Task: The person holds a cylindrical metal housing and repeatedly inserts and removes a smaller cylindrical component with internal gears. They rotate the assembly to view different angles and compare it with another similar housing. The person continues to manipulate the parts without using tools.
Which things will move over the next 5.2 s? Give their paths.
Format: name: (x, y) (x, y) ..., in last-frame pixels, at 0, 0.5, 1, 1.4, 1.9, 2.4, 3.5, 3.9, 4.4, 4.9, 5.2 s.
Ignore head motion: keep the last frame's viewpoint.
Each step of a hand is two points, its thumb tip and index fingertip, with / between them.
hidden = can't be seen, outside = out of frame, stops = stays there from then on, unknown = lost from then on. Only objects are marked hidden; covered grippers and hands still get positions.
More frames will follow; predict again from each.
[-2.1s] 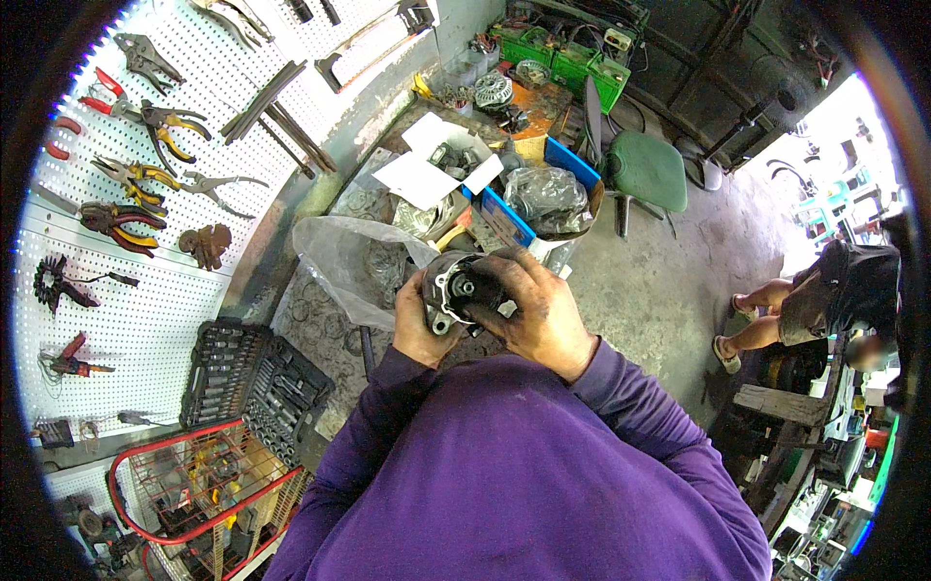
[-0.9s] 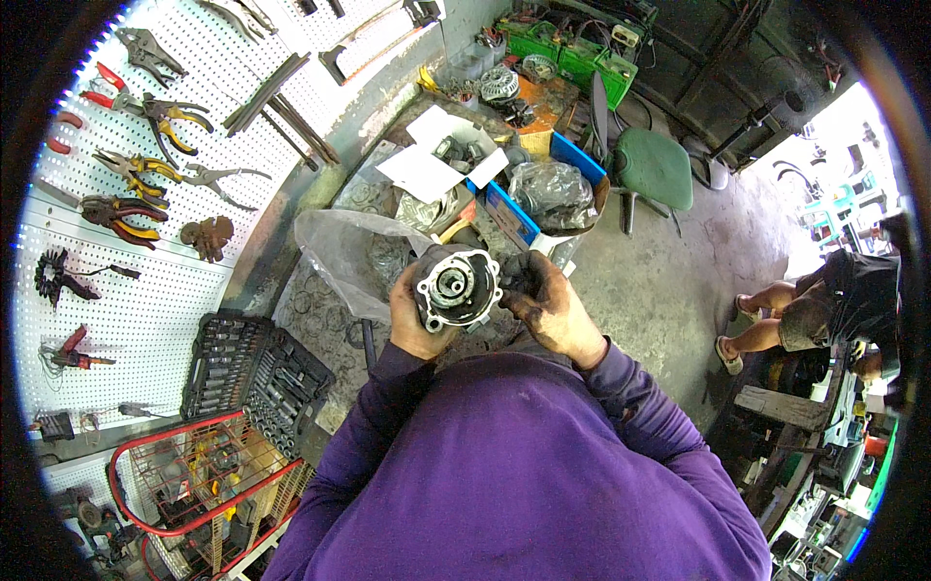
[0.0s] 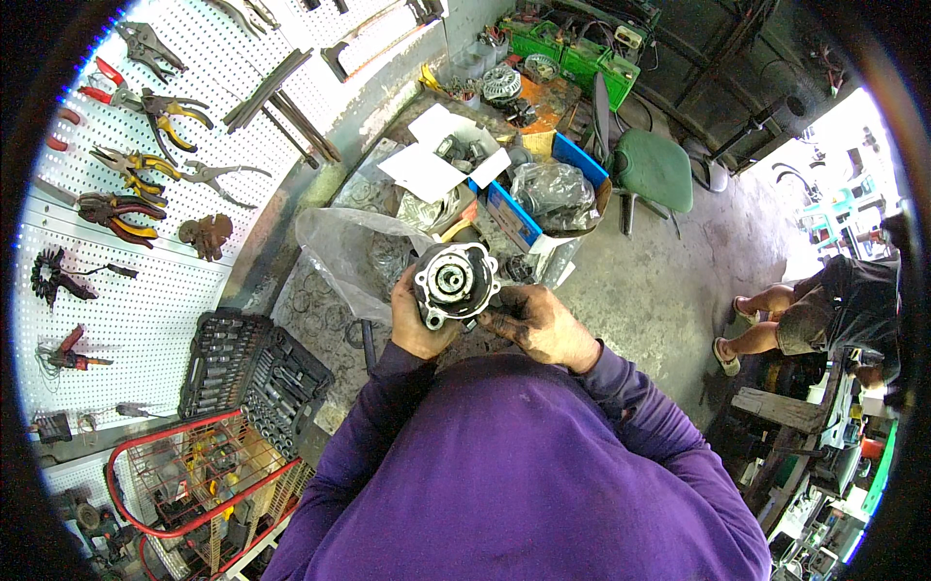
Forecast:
cylindrical silver metal housing: (455, 283) (455, 284) (456, 284) (456, 285) (457, 283) (457, 285) (449, 315) (448, 321) (448, 321) (443, 268) (441, 250)
dark round component with metal sleeve: (518, 269) (518, 269) (518, 269) (518, 269) (518, 269) (518, 269) (522, 270) (516, 276) (517, 259) (534, 254) (522, 260)
left hand: (431, 271)/(454, 258) (428, 268)/(456, 257) (428, 272)/(455, 258) (425, 271)/(454, 257) (426, 266)/(456, 255) (427, 270)/(455, 257) (408, 290)/(435, 277) (415, 292)/(435, 290) (416, 297)/(434, 288) (403, 253)/(429, 233) (401, 242)/(422, 224)
right hand: (485, 321)/(485, 312) (485, 322)/(485, 313) (487, 323)/(485, 314) (484, 325)/(480, 309) (487, 323)/(480, 309) (486, 324)/(481, 310) (526, 297)/(541, 270) (513, 301)/(515, 264) (512, 281)/(514, 253) (568, 248)/(525, 224) (562, 243)/(506, 227)

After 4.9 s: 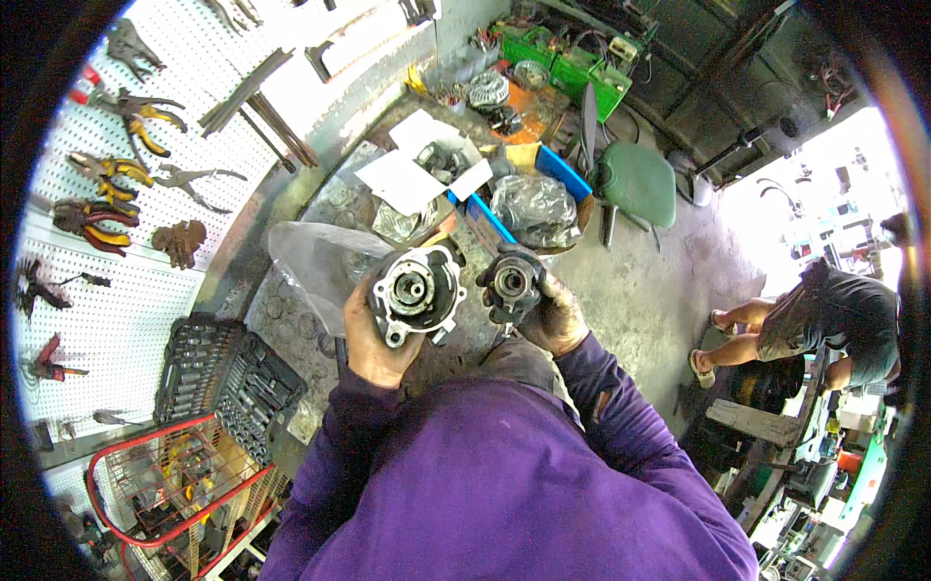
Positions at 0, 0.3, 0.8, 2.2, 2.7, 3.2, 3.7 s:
cylindrical silver metal housing: (417, 292) (416, 273) (418, 285) (408, 307) (404, 312) stops
dark round component with metal sleeve: (512, 282) (499, 291) (501, 284) (445, 308) (441, 314) (429, 319) (430, 320)
left hand: (377, 274)/(404, 255) (375, 263)/(397, 245) (375, 279)/(397, 262) (382, 282)/(405, 271) (383, 289)/(407, 274) stops
right hand: (547, 277)/(503, 246) (541, 274)/(483, 252) (534, 295)/(491, 249) (446, 355)/(456, 268) (449, 351)/(453, 259) (439, 359)/(448, 279) (434, 359)/(449, 276)

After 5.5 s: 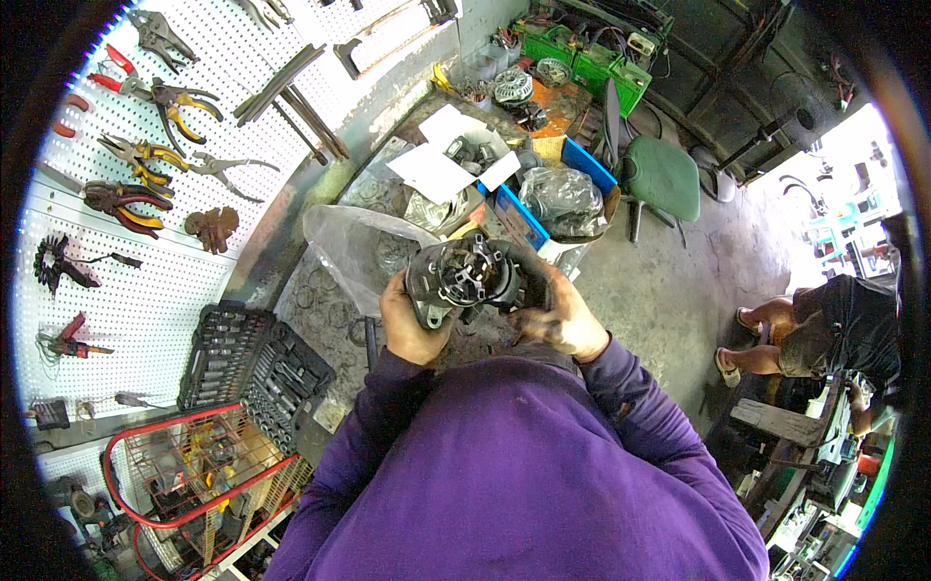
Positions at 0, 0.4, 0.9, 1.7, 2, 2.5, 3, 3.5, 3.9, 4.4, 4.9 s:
cylindrical silver metal housing: (435, 286) (443, 282) (457, 280) (455, 279) (453, 280) (458, 280) (460, 271) (469, 266) (474, 264) (478, 271) (485, 290)
dark round component with metal sleeve: (480, 273) (483, 260) (503, 258) (509, 262) (513, 264) (539, 255) (538, 249) (557, 240) (564, 244) (563, 247) (545, 255)
left hand: (411, 270)/(433, 254) (431, 274)/(445, 252) (444, 276)/(452, 258) (423, 262)/(447, 248) (421, 268)/(441, 253) (418, 269)/(442, 257) (417, 266)/(444, 253) (415, 257)/(455, 250) (421, 259)/(461, 251) (424, 266)/(468, 253) (437, 250)/(488, 252)
right hand: (510, 326)/(507, 242) (535, 260)/(504, 240) (497, 263)/(498, 235) (528, 264)/(516, 223) (544, 266)/(515, 225) (588, 245)/(534, 232) (583, 229)/(526, 229) (603, 225)/(538, 220) (610, 232)/(546, 223) (605, 244)/(557, 215) (559, 277)/(544, 212)

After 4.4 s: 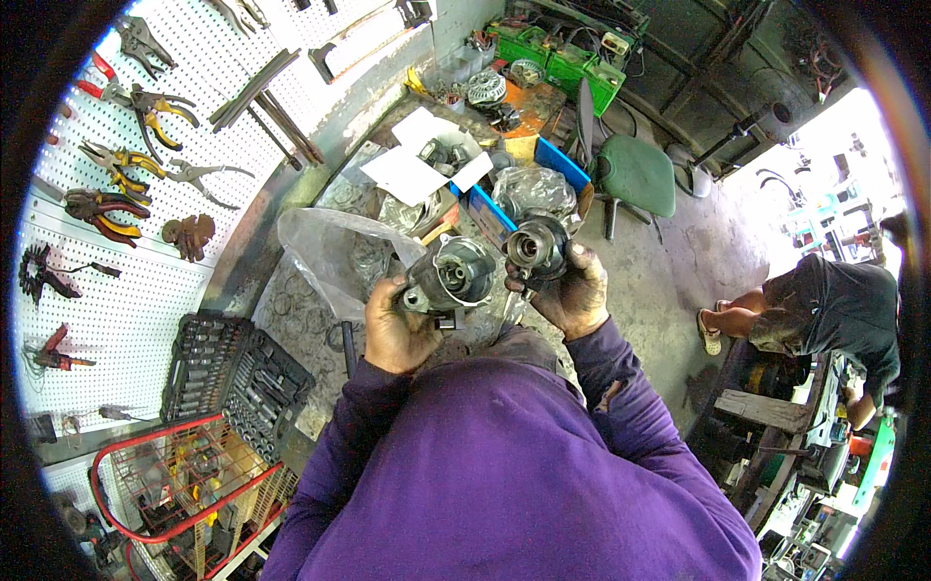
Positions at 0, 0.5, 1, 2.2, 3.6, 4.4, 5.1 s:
cylindrical silver metal housing: (451, 277) (459, 296) (458, 298) (442, 296) (446, 300) (447, 302) (473, 299)
dark round component with metal sleeve: (535, 250) (517, 258) (493, 258) (476, 283) (474, 292) (473, 316) (469, 310)
left hand: (397, 274)/(441, 260) (409, 258)/(461, 258) (401, 257)/(459, 256) (396, 265)/(448, 261) (400, 294)/(435, 267) (399, 274)/(423, 263) (468, 348)/(459, 273)
right hand: (578, 245)/(529, 218) (531, 280)/(516, 216) (494, 291)/(487, 219) (473, 324)/(466, 246) (500, 364)/(520, 226) (474, 361)/(456, 259) (479, 357)/(467, 259)

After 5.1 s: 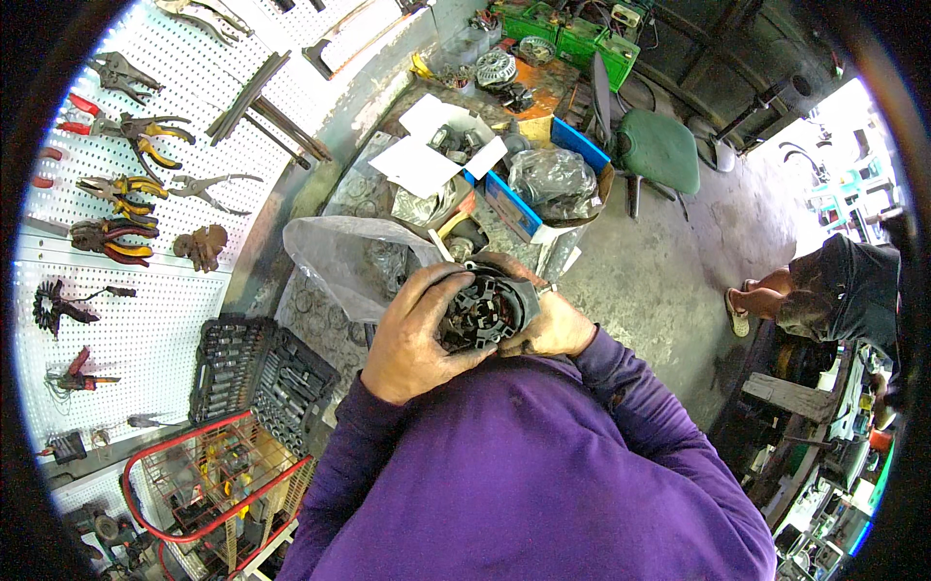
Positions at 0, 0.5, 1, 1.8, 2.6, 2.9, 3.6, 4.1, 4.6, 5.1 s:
cylindrical silver metal housing: (487, 298) (489, 312) (477, 326) (484, 316) (483, 310) stops
dark round component with metal sleeve: (482, 312) (474, 290) (480, 280) (482, 271) stops
left hand: (483, 349)/(469, 275) (475, 327)/(457, 256) (463, 280)/(448, 236) (461, 334)/(458, 284) (457, 299)/(455, 281) (451, 302)/(447, 280) (472, 302)/(453, 281) (473, 305)/(458, 278) (462, 301)/(458, 281) (462, 312)/(456, 284)
right hand: (495, 357)/(479, 257) (496, 354)/(470, 315) (498, 367)/(465, 310) (490, 356)/(472, 277) (486, 345)/(479, 271) (484, 343)/(481, 270) (487, 340)/(483, 271) (485, 339)/(482, 282) (487, 336)/(486, 278) (486, 343)/(492, 290)

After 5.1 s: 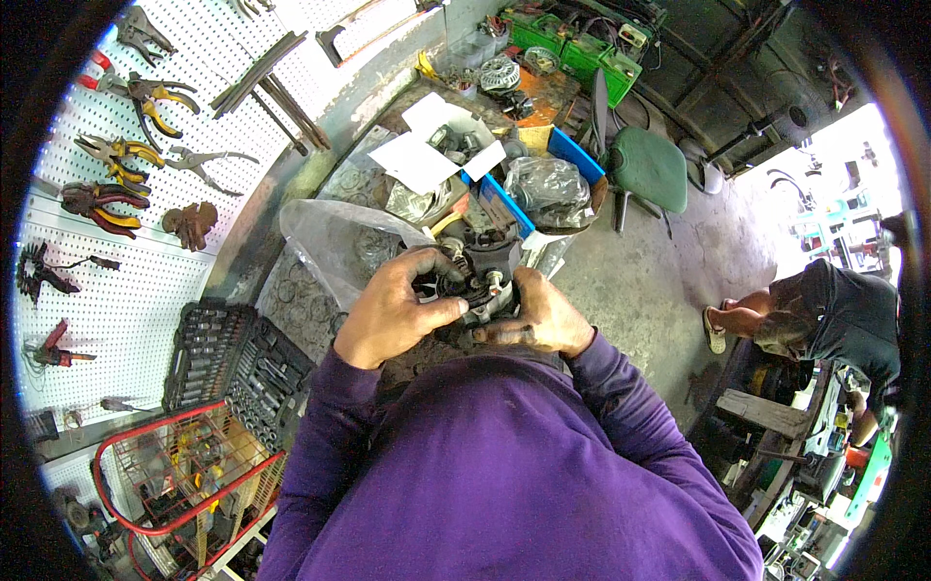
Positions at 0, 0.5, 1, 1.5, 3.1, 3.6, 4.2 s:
cylindrical silver metal housing: (484, 308) (481, 306) (476, 298) (473, 296) (461, 308) (464, 308) (472, 309)
dark round component with metal sleeve: (482, 266) (488, 261) (500, 251) (504, 256) (486, 264) (478, 264) (477, 291)
left hand: (462, 308)/(456, 280) (480, 296)/(466, 255) (446, 288)/(460, 264) (455, 297)/(454, 260) (448, 286)/(441, 269) (462, 300)/(458, 270) (483, 338)/(456, 269)
right hand: (480, 341)/(487, 290) (483, 335)/(481, 282) (492, 340)/(480, 265) (490, 327)/(486, 263) (476, 304)/(504, 225) (479, 290)/(487, 222) (504, 316)/(474, 261)

